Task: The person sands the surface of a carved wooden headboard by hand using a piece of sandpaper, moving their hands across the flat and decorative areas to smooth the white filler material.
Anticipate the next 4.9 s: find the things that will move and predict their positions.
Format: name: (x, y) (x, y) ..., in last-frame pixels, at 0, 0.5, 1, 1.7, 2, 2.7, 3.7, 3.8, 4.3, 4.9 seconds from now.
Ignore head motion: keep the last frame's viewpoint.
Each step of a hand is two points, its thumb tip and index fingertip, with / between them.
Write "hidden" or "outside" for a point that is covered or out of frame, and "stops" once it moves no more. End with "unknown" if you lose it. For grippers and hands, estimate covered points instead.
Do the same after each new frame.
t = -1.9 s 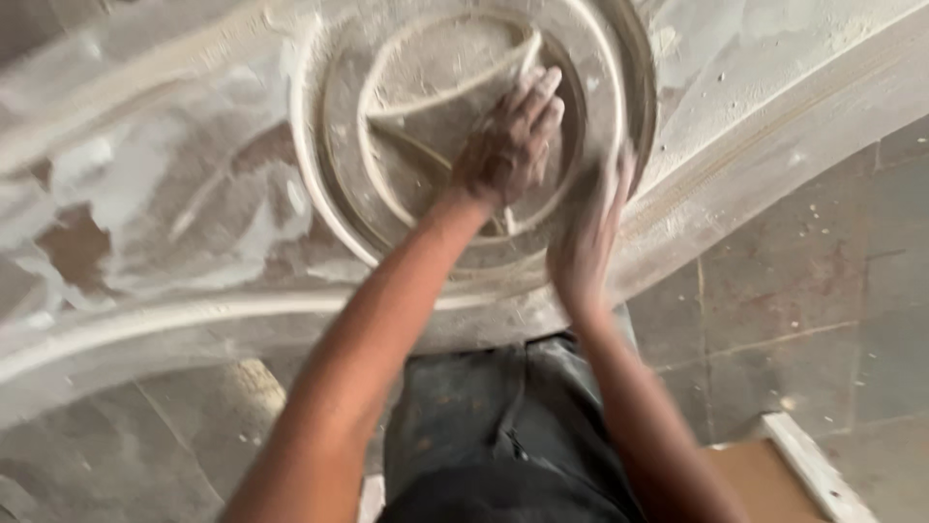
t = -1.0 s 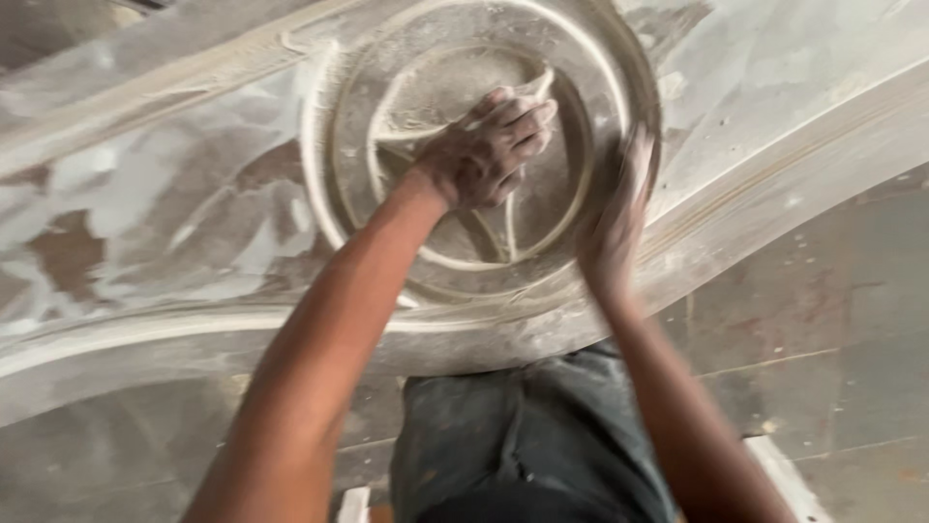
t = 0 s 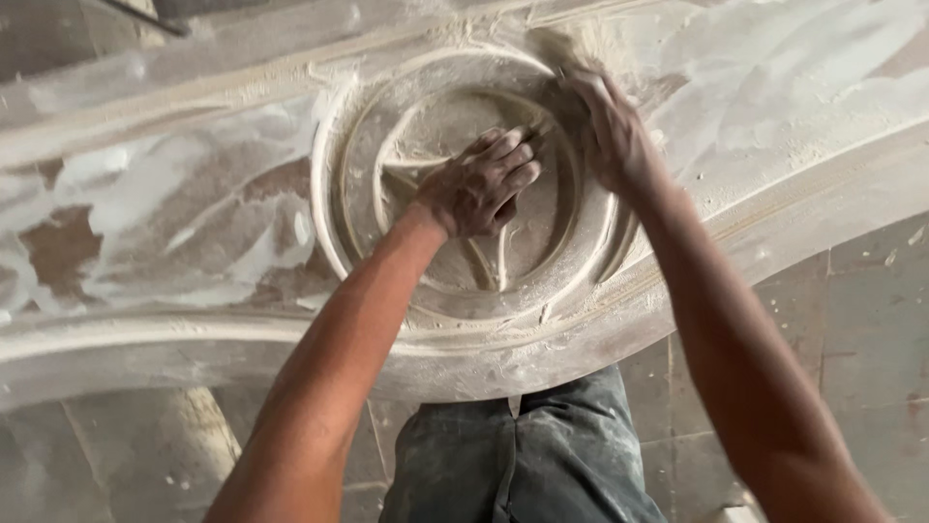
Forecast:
folded piece of sandpaper: (556, 55) (532, 19) (492, 10) (597, 122) (518, 19) (580, 68) (658, 171) (618, 191) (598, 260) (630, 228)
left hand: (519, 201)/(537, 161) (532, 191)/(551, 146) (531, 191)/(549, 147) (532, 175)/(545, 142) (533, 192)/(547, 145) (530, 195)/(549, 151) (507, 189)/(519, 147) (501, 197)/(514, 158) (484, 222)/(503, 195) (487, 203)/(477, 167)
right hand: (593, 109)/(571, 89) (562, 51)/(542, 29) (520, 50)/(505, 18) (579, 122)/(578, 94) (546, 48)/(533, 16) (581, 101)/(569, 69) (640, 214)/(648, 145) (618, 229)/(626, 171) (594, 304)/(580, 241) (690, 238)/(620, 256)

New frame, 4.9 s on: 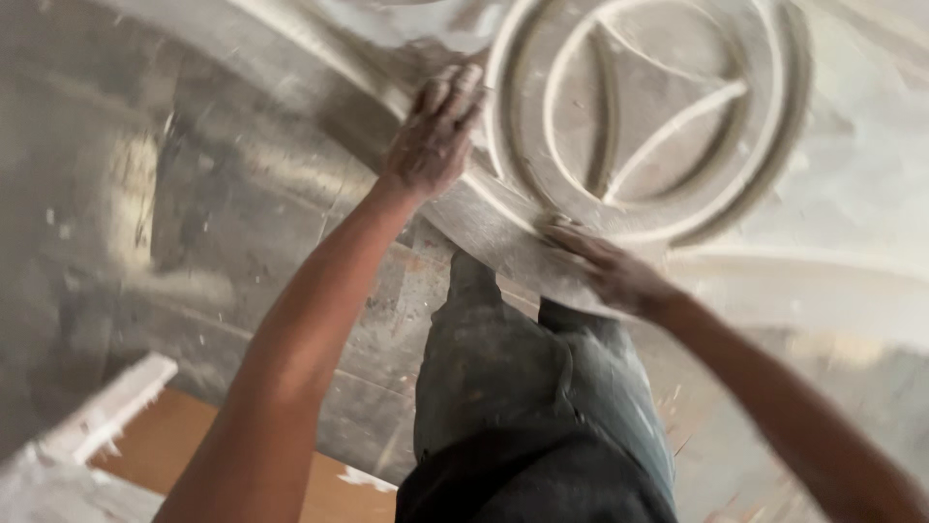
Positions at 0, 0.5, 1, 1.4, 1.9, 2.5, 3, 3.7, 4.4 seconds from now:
folded piece of sandpaper: (557, 228) (564, 232) (534, 201) (596, 251) (559, 224) (509, 190) (454, 159) (447, 159) hidden
left hand: (460, 128)/(477, 86) (479, 130)/(489, 93) (484, 131)/(490, 82) (441, 124)/(416, 92) (440, 133)/(409, 98) (439, 137)/(412, 102) (385, 156)/(358, 141) (365, 145)/(342, 123) unknown
right hand: (592, 267)/(536, 242) (586, 265)/(553, 239) (584, 255)/(540, 216) (632, 267)/(575, 250) (580, 246)/(544, 221) (551, 245)/(514, 215) (491, 206)/(458, 174) (477, 187)/(443, 151) (278, 65)/(231, 31)

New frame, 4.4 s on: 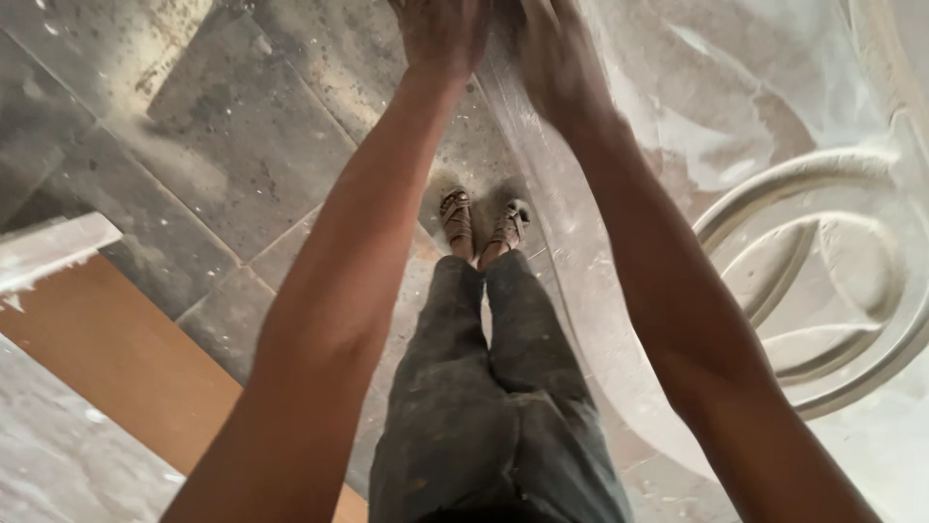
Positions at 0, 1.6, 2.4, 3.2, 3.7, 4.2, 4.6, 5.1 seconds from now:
folded piece of sandpaper: hidden (530, 68) (543, 71) outside outside outside outside outside
right hand: (540, 50)/outside (502, 97)/(494, 55) (532, 119)/(518, 78) outside outside outside outside outside

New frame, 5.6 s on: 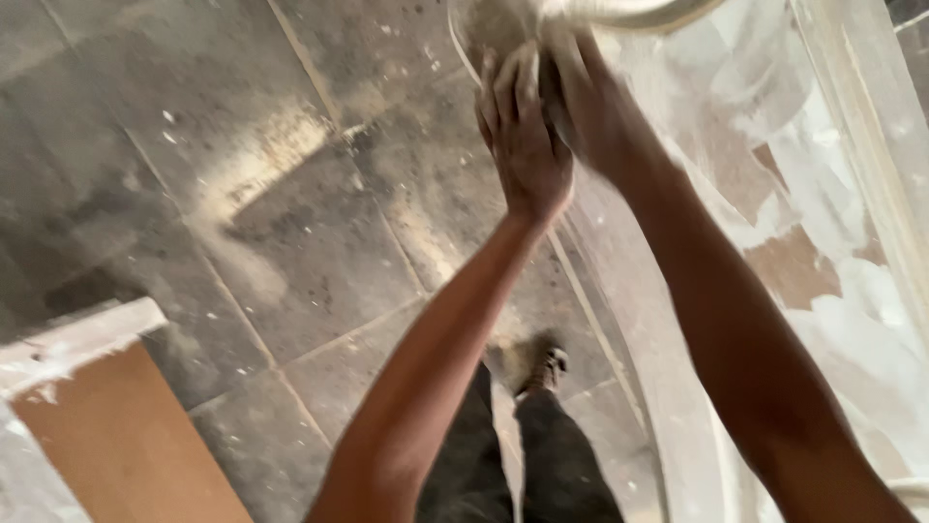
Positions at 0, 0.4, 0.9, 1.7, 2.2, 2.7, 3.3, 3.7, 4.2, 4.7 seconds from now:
folded piece of sandpaper: (557, 41) (566, 49) (645, 206) (690, 330) (736, 457) (735, 419) (845, 495) (813, 444) (762, 393) (772, 386)
left hand: (556, 95)/(531, 52) (560, 102)/(533, 57) (543, 105)/(532, 59) (497, 76)/(498, 36) (629, 244)/(653, 219) (637, 221)/(643, 187) (814, 505)/(801, 456) (779, 474)/(767, 456) (701, 363)/(726, 341) (687, 310)/(711, 273)
right hand: (549, 95)/(550, 45) (569, 110)/(571, 49) (619, 222)/(619, 193) (702, 376)/(685, 352) (748, 467)/(722, 430) (719, 422)/(728, 386) outside (818, 445)/(813, 458) (772, 384)/(768, 371) (765, 390)/(780, 364)

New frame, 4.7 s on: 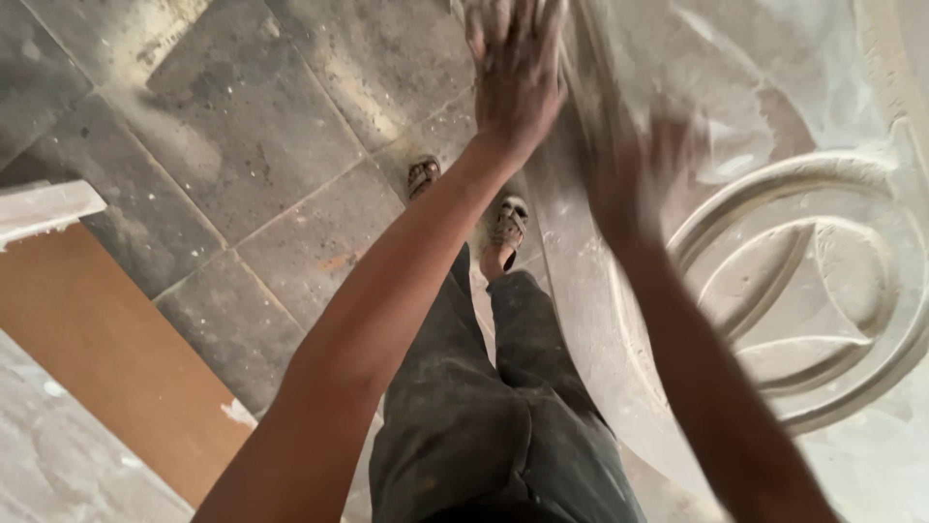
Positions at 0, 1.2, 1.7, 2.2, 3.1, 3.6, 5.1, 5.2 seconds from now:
folded piece of sandpaper: (607, 123) (604, 35) (590, 127) (598, 156) outside (552, 128) outside outside
left hand: (538, 60)/outside (543, 44)/outside outside unknown
right hand: (601, 131)/(613, 92) (608, 76)/(624, 40) (586, 142)/(602, 129) (559, 109)/(574, 84) outside (540, 127)/(553, 88) outside outside

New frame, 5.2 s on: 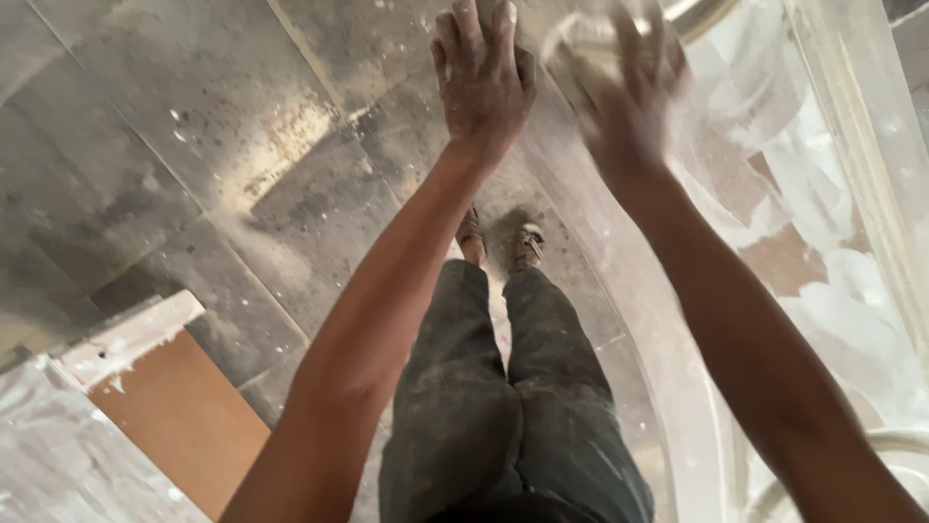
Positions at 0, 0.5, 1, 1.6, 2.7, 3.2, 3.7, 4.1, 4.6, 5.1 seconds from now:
folded piece of sandpaper: (572, 73) (573, 74) (577, 83) (624, 164) (590, 94) (606, 152) (564, 83) (569, 97) (569, 75) (606, 140)
left hand: (519, 46)/(505, 9) (523, 30)/outside (524, 42)/outside (525, 49)/outside (527, 50)/outside (521, 56)/outside (515, 59)/outside (517, 53)/outside stops
right hand: (587, 98)/(588, 88) (596, 107)/(610, 122) (594, 89)/(615, 120) (611, 142)/(635, 167) (599, 113)/(619, 133) (590, 134)/(609, 143) (562, 91)/(581, 101) (576, 99)/(582, 107) (569, 91)/(595, 102) (589, 124)/(610, 131)

